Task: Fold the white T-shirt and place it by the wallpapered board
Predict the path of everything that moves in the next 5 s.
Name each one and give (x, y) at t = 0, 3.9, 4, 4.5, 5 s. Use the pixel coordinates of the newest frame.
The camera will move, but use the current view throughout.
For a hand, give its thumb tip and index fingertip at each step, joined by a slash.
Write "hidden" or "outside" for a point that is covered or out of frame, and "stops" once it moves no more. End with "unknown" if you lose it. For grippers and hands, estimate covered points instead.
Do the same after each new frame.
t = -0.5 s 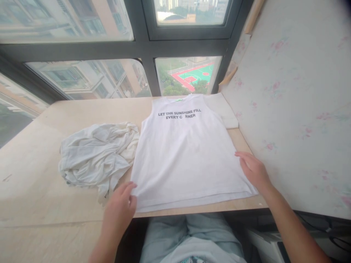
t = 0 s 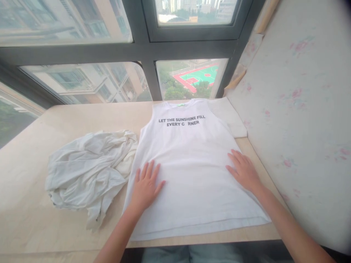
white sleeveless T-shirt with black lettering: (189, 161) (171, 157) (171, 159) stops
left hand: (163, 178)/(160, 164) (192, 225)/(197, 222) (192, 224)/(197, 224) (195, 226)/(198, 228) (194, 225)/(198, 230)
right hand: (227, 165)/(226, 154) (194, 109)/(189, 106) (196, 111)/(191, 108) (183, 129)/(180, 128) (179, 126)/(178, 127)

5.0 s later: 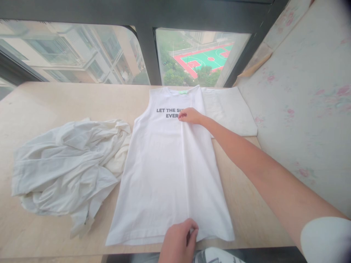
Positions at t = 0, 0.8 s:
left hand: (193, 231)/(197, 236) (187, 179)/(190, 173)
right hand: (181, 119)/(179, 119) (197, 189)/(189, 177)

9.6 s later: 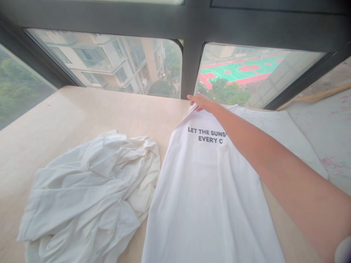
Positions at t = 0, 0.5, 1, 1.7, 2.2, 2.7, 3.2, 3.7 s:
white sleeveless T-shirt with black lettering: (206, 186) (222, 191) (231, 199) (238, 213) (235, 202) (238, 209) (231, 204) (227, 199)
right hand: (187, 101)/(190, 104) (208, 110)/(208, 104) (221, 113)/(217, 104) (233, 159)/(227, 150) (223, 152)/(216, 146) (234, 154)/(228, 145) (264, 187)/(256, 181) (253, 201)/(244, 193)

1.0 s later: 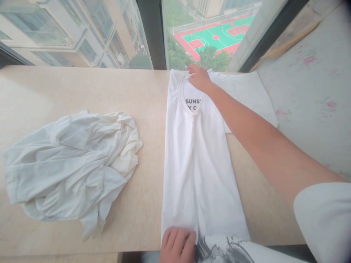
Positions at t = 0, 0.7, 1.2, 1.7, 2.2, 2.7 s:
white sleeveless T-shirt with black lettering: (197, 152) (201, 159) (200, 153) (201, 157) (199, 156) (197, 155)
left hand: (186, 241)/(195, 237) (188, 246)/(196, 242) (188, 246)/(198, 239) (191, 245)/(199, 242) (197, 243)/(203, 234) (199, 229)/(194, 216)
right hand: (192, 80)/(187, 71) (200, 121)/(194, 115) (193, 118)/(188, 114) (202, 117)/(197, 111) (224, 139)/(220, 136) (215, 151)/(209, 147)

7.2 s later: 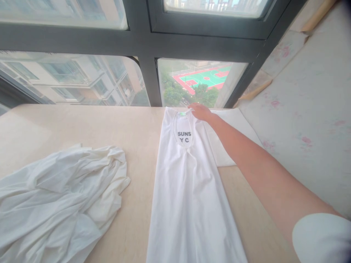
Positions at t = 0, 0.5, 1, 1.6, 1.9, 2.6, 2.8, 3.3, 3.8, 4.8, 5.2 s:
white sleeveless T-shirt with black lettering: (189, 183) (190, 181) (191, 188) (194, 201) (192, 201) (193, 196) (193, 200) (196, 198) (196, 205) (198, 208) (194, 203)
right hand: (193, 112)/(188, 110) (195, 110)/(193, 110) (225, 160)/(221, 156) (236, 223)/(237, 229) (237, 225)/(237, 229) (237, 226)/(237, 231) (239, 230)/(237, 229) outside outside outside (202, 221)/(196, 201)

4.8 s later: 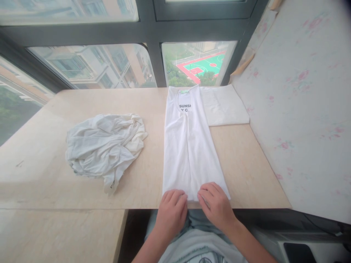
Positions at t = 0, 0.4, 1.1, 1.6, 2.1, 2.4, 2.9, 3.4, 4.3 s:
white sleeveless T-shirt with black lettering: (190, 142) (188, 144) (189, 145) (188, 142) (187, 136) (187, 135) (186, 134) (186, 135) (188, 143)
left hand: (184, 201)/(189, 198) (186, 156)/(186, 144) (176, 135)/(175, 128) (182, 138)/(178, 126) (180, 126)/(176, 117) (181, 126)/(178, 118) (182, 127)/(178, 117) (185, 139)/(182, 128) (181, 187)/(188, 184)
right hand: (201, 196)/(197, 195) (193, 154)/(190, 144) (187, 125)/(184, 125) (178, 112)/(175, 110) (175, 92)/(174, 91) (173, 93)/(174, 92) (170, 93)/(171, 91) (177, 94)/(176, 90) (198, 111)/(192, 110)

